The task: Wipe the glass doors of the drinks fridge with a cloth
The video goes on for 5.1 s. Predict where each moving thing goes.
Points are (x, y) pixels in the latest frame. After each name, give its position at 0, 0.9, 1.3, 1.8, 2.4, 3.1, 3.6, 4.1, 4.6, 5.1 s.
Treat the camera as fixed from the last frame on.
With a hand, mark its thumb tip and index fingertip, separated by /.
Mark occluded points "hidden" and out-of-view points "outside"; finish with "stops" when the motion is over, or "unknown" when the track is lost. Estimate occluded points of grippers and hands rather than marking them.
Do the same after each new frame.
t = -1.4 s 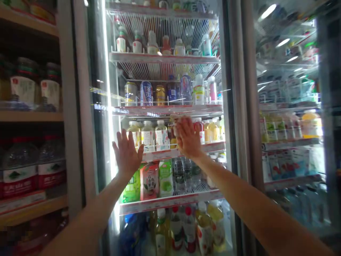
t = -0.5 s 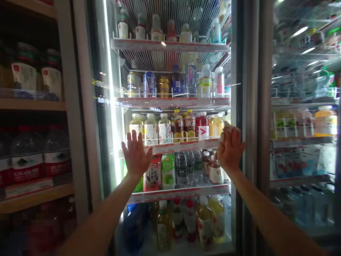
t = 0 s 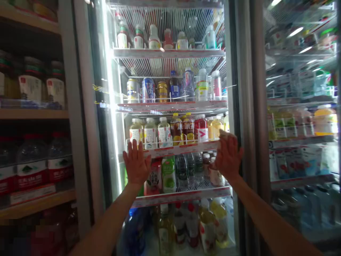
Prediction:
beige patterned cleaning cloth: (226, 139) (196, 159) (226, 161) (211, 169) (190, 163) (226, 165) (170, 187) (139, 209) (114, 236) (112, 171)
left hand: (149, 156)/(140, 142) (152, 172)/(144, 159) (152, 177)/(146, 163) (151, 180)/(147, 166) (150, 186)/(146, 172) (154, 205)/(151, 190) (151, 208)/(150, 192) (113, 221)/(115, 202) (76, 234)/(78, 214) (85, 211)/(85, 192)
right hand: (215, 151)/(219, 138) (191, 173)/(191, 160) (216, 171)/(220, 160) (207, 184)/(205, 172) (193, 176)/(186, 166) (219, 181)/(222, 169) (182, 200)/(170, 193) (155, 216)/(137, 213) (125, 242)/(106, 242) (127, 185)/(108, 179)

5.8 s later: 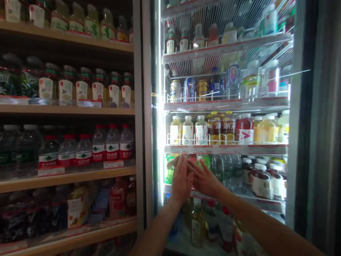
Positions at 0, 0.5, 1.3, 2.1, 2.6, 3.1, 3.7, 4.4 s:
beige patterned cleaning cloth: (177, 163) (214, 186) (200, 172) (167, 147) (208, 154) (200, 158) (230, 171) (253, 144)
left hand: (191, 173)/(187, 157) (218, 203)/(226, 195) (208, 188)/(213, 179) (184, 156)/(176, 144) (218, 173)/(222, 160) (212, 171)/(214, 158) (229, 186)/(241, 179) (260, 164)/(268, 151)
right hand: (188, 182)/(180, 172) (263, 177)/(264, 161) (238, 173)/(235, 158) (259, 177)/(257, 161) (258, 176)/(258, 161) (256, 176)/(258, 162) (269, 177)/(269, 161) (308, 184)/(315, 167)

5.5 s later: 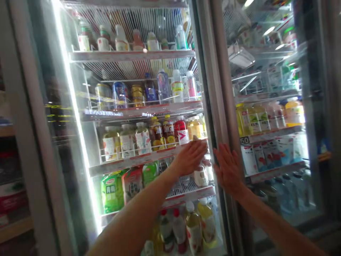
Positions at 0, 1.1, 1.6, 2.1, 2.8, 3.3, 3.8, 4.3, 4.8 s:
beige patterned cleaning cloth: (198, 146) (80, 139) (66, 143) (74, 122) (101, 110) (100, 94) (104, 79) (118, 89) (90, 90)
left hand: (200, 159)/(206, 147) (110, 145)/(96, 131) (98, 144)/(81, 131) (104, 128)/(88, 113) (119, 123)/(116, 108) (120, 110)/(117, 94) (122, 94)/(116, 77) (126, 103)/(123, 86) (113, 102)/(104, 86)
right hand: (215, 163)/(215, 149) (172, 144)/(170, 130) (171, 144)/(170, 129) (173, 133)/(172, 118) (167, 127)/(164, 111) (158, 104)/(157, 90) (160, 105)/(156, 90) (161, 104)/(159, 91) (162, 104)/(160, 91)

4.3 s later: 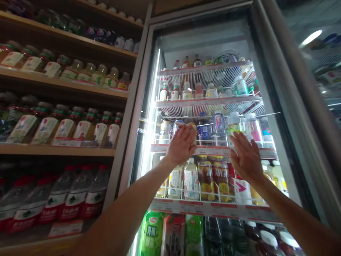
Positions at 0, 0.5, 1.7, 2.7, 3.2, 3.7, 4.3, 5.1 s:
beige patterned cleaning cloth: (188, 129) (167, 129) (152, 148) (143, 152) (182, 159) (184, 182) (219, 195) (221, 149)
left hand: (192, 143)/(192, 128) (182, 140)/(177, 126) (165, 162)/(164, 147) (160, 161)/(156, 147) (187, 168)/(175, 149) (192, 172)/(191, 170) (215, 187)/(207, 179) (181, 165)/(178, 154)
right hand: (230, 149)/(228, 135) (230, 150)/(229, 136) (231, 149)/(227, 138) (214, 164)/(213, 148) (185, 170)/(184, 148) (190, 193)/(189, 172) (234, 181)/(225, 169) (210, 160)/(206, 148)

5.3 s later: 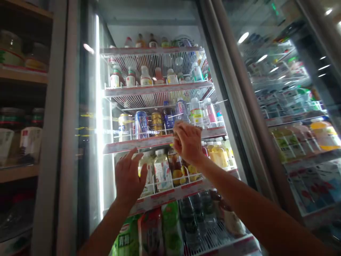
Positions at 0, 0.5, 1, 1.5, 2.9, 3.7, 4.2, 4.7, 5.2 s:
beige patterned cleaning cloth: (185, 131) (221, 114) (227, 125) (226, 134) (219, 168) (202, 182) (202, 213) (206, 239) outside
left hand: (145, 165)/(144, 155) (149, 165)/(138, 147) (148, 167)/(138, 149) (148, 168)/(138, 151) (157, 188)/(147, 172) (160, 207)/(151, 191) (164, 232)/(159, 215) (163, 246)/(159, 225) outside/(161, 237)
right hand: (173, 139)/(171, 129) (211, 114)/(219, 105) (213, 127)/(217, 115) (216, 141)/(218, 128) (208, 175)/(212, 156) (193, 203)/(191, 182) (195, 232)/(191, 209) (204, 255)/(196, 233) outside/(252, 244)

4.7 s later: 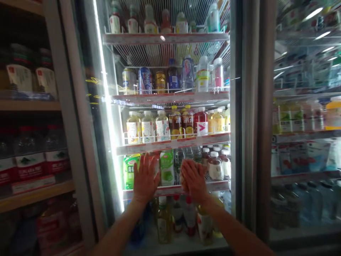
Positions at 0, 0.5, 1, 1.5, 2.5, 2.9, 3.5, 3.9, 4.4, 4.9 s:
beige patterned cleaning cloth: (189, 171) (225, 187) (183, 198) (159, 208) (121, 217) (144, 205) (163, 162) (183, 169) (208, 155) (228, 147)
left hand: (158, 171)/(155, 157) (159, 178)/(156, 164) (143, 199)/(146, 184) (125, 203)/(125, 187) (86, 225)/(85, 206) (107, 211)/(107, 194) (130, 189)/(128, 173) (152, 180)/(152, 165) (175, 176)/(177, 161) (178, 175)/(179, 161)
right hand: (186, 179)/(182, 166) (216, 188)/(222, 177) (179, 210)/(171, 203) (156, 221)/(148, 214) (113, 237)/(106, 227) (138, 217)/(130, 209) (156, 177)/(149, 166) (175, 180)/(169, 169) (197, 166)/(195, 152) (222, 153)/(225, 139)

